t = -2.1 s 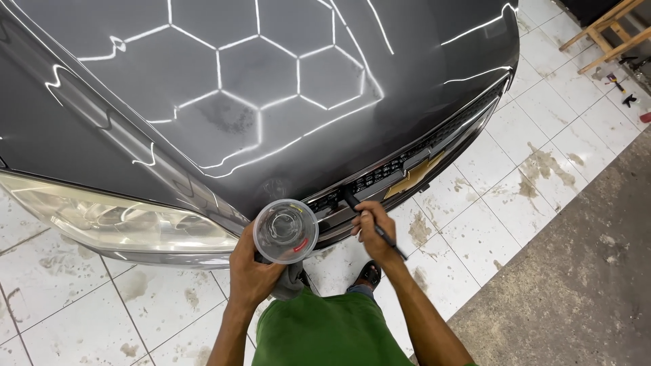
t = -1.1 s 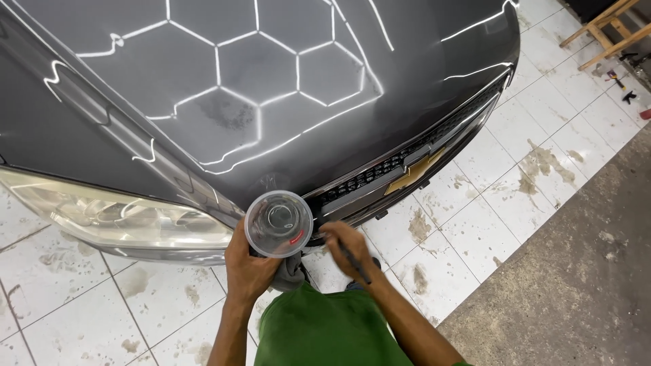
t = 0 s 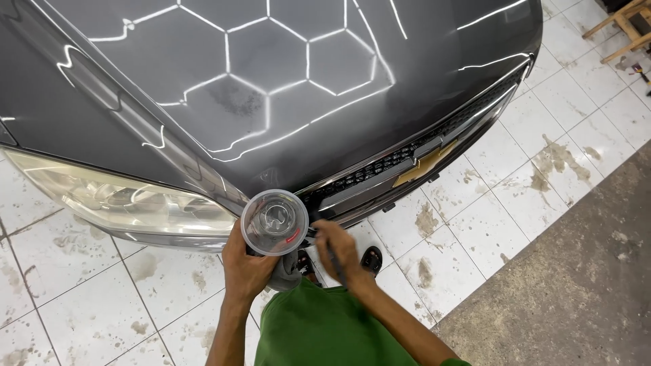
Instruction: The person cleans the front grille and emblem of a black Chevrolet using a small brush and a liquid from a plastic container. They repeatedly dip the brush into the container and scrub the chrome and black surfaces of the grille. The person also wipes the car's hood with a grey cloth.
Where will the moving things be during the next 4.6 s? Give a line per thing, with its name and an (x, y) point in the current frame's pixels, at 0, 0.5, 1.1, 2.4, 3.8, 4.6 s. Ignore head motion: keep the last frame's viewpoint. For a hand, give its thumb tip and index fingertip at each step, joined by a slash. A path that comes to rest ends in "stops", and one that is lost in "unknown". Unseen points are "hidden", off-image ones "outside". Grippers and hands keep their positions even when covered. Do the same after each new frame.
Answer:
clear plastic cup: (275, 222) (278, 220) (291, 208) (411, 153) (410, 169) (412, 169)
black detailing brush: (330, 250) (341, 249) (361, 232) (467, 174) (479, 157) (482, 155)
grey cloth: (286, 272) (289, 271) (301, 259) (429, 196) (426, 212) (426, 212)
left hand: (294, 237)/(261, 206) (293, 237)/(262, 201) (305, 227)/(278, 188) (425, 172)/(403, 132) (423, 194)/(406, 147) (428, 188)/(409, 149)
right hand: (320, 237)/(313, 230) (328, 232)/(321, 226) (355, 221)/(348, 218) (462, 154)/(449, 154) (477, 140)/(465, 140) (481, 142)/(472, 141)

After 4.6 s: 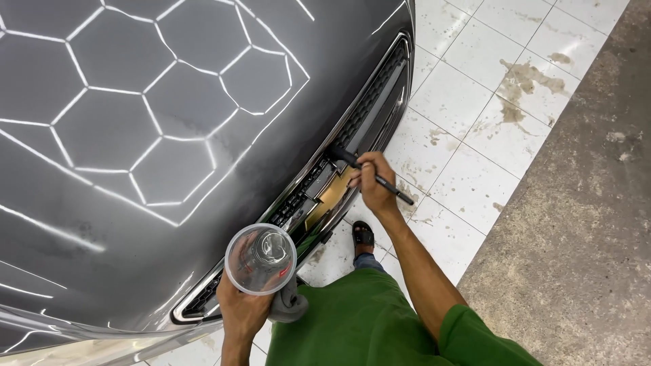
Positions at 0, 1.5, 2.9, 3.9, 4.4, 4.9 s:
clear plastic cup: (261, 258) (275, 237) (317, 230) (328, 219) (332, 218) (334, 217)
black detailing brush: (372, 176) (377, 169) (376, 168) (384, 161) (384, 168) (387, 159)
grey cloth: (289, 304) (296, 281) (351, 265) (359, 256) (362, 255) (364, 254)
left hand: (287, 271)/(253, 235) (298, 253)/(262, 217) (340, 232)/(296, 224) (350, 223)/(309, 214) (354, 223)/(311, 210) (358, 222)/(314, 211)
right hand: (366, 162)/(357, 163) (371, 155)/(362, 155) (361, 156)/(350, 157) (369, 155)/(361, 157) (373, 161)/(362, 165) (379, 151)/(370, 157)

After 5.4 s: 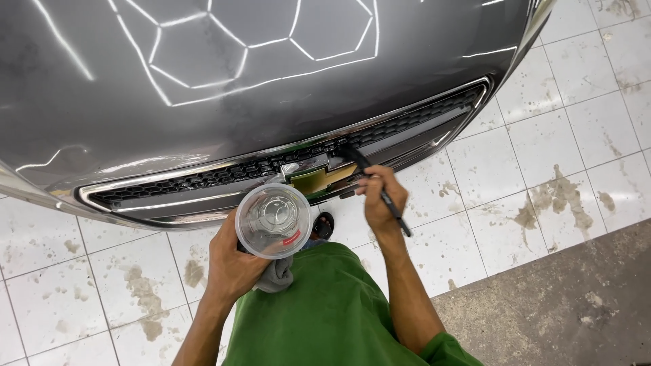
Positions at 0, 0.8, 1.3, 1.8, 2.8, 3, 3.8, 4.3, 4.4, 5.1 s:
clear plastic cup: (274, 221) (279, 218) (283, 213) (284, 210) (288, 212) (290, 213) (287, 215) (281, 214) (284, 215) (299, 208)
black detailing brush: (377, 189) (394, 186) (406, 177) (378, 188) (398, 178) (383, 188) (380, 191) (411, 187) (390, 191) (399, 184)
grey cloth: (276, 274) (280, 274) (284, 269) (284, 266) (287, 269) (289, 269) (287, 271) (284, 269) (287, 271) (299, 262)
left hand: (291, 240)/(259, 201) (298, 238)/(265, 197) (299, 232)/(268, 191) (301, 231)/(271, 189) (300, 236)/(275, 190) (302, 236)/(277, 190) (304, 233)/(275, 192) (299, 234)/(267, 195) (299, 238)/(271, 190) (311, 231)/(286, 183)
right hand: (375, 176)/(365, 174) (389, 172)/(379, 169) (404, 164)/(394, 161) (366, 171)/(357, 170) (394, 161)/(381, 157) (377, 167)/(363, 162) (377, 171)/(367, 164) (414, 173)/(411, 163) (388, 174)/(379, 167) (399, 166)/(389, 160)

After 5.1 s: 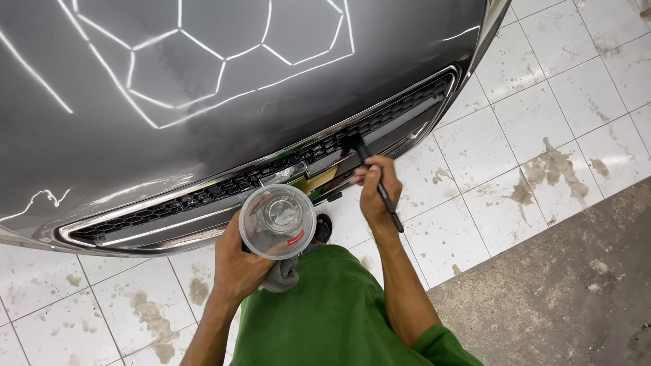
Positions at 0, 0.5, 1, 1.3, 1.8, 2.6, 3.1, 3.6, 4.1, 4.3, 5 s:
clear plastic cup: (277, 221) (275, 220) (285, 216) (288, 215) (289, 212) (286, 205) (284, 204) (281, 204) (269, 208) (266, 209) (293, 204)
black detailing brush: (378, 184) (382, 183) (371, 186) (380, 174) (373, 179) (374, 179) (400, 170) (388, 172) (404, 168) (410, 163) (410, 162)
grey cloth: (282, 274) (281, 274) (288, 271) (291, 269) (292, 265) (288, 260) (284, 259) (282, 259) (273, 263) (271, 264) (286, 265)
left hand: (291, 243)/(262, 197) (289, 241)/(259, 198) (301, 236)/(270, 197) (306, 234)/(273, 195) (308, 230)/(275, 184) (306, 224)/(274, 182) (299, 223)/(270, 179) (300, 224)/(270, 179) (284, 232)/(259, 184) (284, 232)/(256, 184) (304, 227)/(282, 185)
right hand: (376, 166)/(366, 161) (376, 163)/(366, 158) (365, 164)/(361, 154) (376, 157)/(365, 152) (365, 161)/(355, 157) (366, 160)/(356, 156) (392, 154)/(380, 150) (378, 152)/(370, 152) (398, 148)/(397, 136) (408, 143)/(403, 133) (411, 148)/(406, 139)

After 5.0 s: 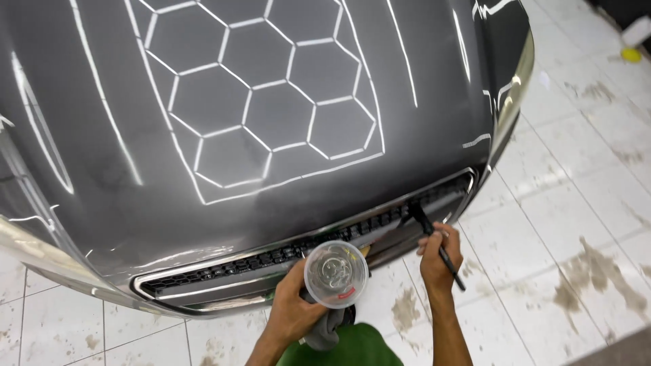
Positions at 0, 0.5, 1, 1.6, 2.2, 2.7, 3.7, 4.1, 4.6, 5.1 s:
clear plastic cup: (336, 273) (336, 267) (345, 265) (332, 270) (334, 267) (312, 263) (361, 242) (366, 251) (360, 247) (367, 236)
black detailing brush: (438, 247) (436, 250) (424, 252) (408, 259) (413, 257) (419, 254) (448, 254) (443, 248) (445, 245) (464, 240)
grey cloth: (324, 330) (323, 326) (333, 320) (327, 326) (326, 314) (299, 314) (367, 296) (385, 299) (375, 298) (378, 287)
left hand: (344, 295)/(327, 255) (341, 287)/(325, 247) (353, 290)/(336, 245) (342, 294)/(326, 248) (337, 287)/(322, 247) (317, 285)/(306, 244) (374, 261)/(351, 221) (385, 268)/(354, 233) (379, 269)/(349, 228) (384, 258)/(360, 216)
right hand: (439, 234)/(434, 226) (433, 235)/(424, 228) (421, 239)/(412, 233) (405, 242)/(393, 239) (407, 241)/(399, 236) (413, 234)/(408, 223) (446, 241)/(434, 234) (438, 232)/(427, 227) (432, 227)/(420, 224) (456, 224)/(444, 220)

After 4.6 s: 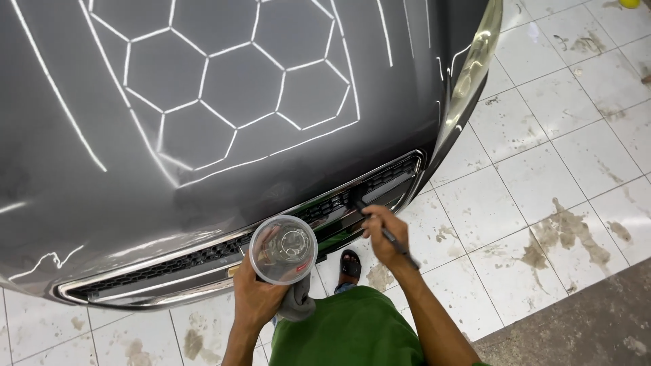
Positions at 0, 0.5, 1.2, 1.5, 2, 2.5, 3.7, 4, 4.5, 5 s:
clear plastic cup: (284, 249) (289, 239) (286, 232) (289, 229) (291, 227) (282, 232) (291, 233) (290, 232) (290, 235) (292, 241)
black detailing brush: (388, 234) (406, 228) (400, 226) (403, 223) (389, 232) (410, 218) (415, 214) (418, 212) (415, 208) (426, 211)
grey cloth: (297, 302) (297, 293) (298, 286) (300, 283) (304, 281) (299, 286) (306, 287) (305, 285) (304, 289) (306, 295)
left hand: (304, 271)/(273, 228) (307, 260)/(281, 217) (306, 253)/(279, 211) (307, 251)/(281, 207) (309, 250)/(283, 205) (302, 254)/(274, 209) (311, 256)/(285, 211) (309, 254)/(284, 209) (309, 258)/(282, 212) (311, 263)/(285, 218)
right hand: (375, 216)/(363, 212) (398, 211)/(387, 207) (392, 209)/(380, 207) (397, 203)/(386, 201) (376, 213)/(363, 209) (406, 199)/(394, 193) (414, 196)/(405, 187) (417, 196)/(405, 189) (418, 193)/(407, 183) (426, 194)/(414, 188)

